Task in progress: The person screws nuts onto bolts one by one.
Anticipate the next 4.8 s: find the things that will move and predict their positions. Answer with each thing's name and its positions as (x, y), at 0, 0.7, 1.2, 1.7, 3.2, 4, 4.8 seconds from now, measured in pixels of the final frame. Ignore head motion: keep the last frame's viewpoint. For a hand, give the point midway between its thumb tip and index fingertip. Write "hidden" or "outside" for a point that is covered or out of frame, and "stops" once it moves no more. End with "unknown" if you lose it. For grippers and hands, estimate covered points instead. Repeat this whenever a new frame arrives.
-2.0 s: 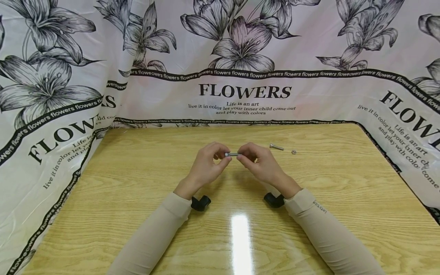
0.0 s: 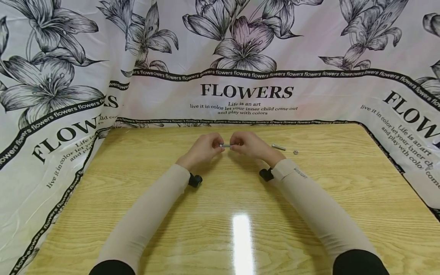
left hand: (227, 147) (224, 149) (224, 151) (224, 151) (225, 152) (241, 154) (258, 155)
right hand: (234, 147) (231, 149) (231, 151) (231, 151) (237, 153) (252, 159) (271, 161)

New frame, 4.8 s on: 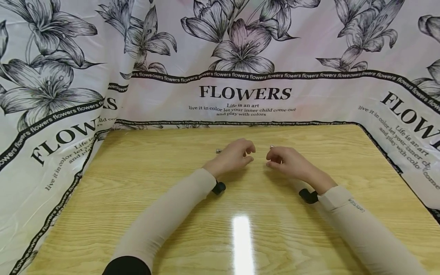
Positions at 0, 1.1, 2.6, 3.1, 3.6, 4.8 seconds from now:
left hand: (257, 156) (270, 153) (278, 147) (276, 150) (276, 150) (269, 151)
right hand: (270, 162) (291, 155) (295, 153) (296, 155) (296, 155) (289, 153)

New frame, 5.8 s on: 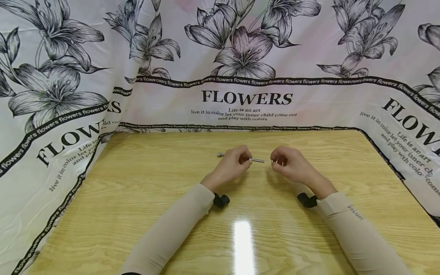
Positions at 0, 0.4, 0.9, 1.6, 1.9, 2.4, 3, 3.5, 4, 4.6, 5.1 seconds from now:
silver bolt: (256, 160) (247, 160) (240, 160) (232, 159) stops
silver hex nut: (272, 162) (264, 162) (253, 162) (243, 161) (240, 161) (240, 160) (240, 158) stops
left hand: (254, 161) (246, 161) (238, 161) (230, 160) stops
right hand: (275, 162) (267, 163) (256, 163) (246, 163) (243, 162) (243, 161) stops

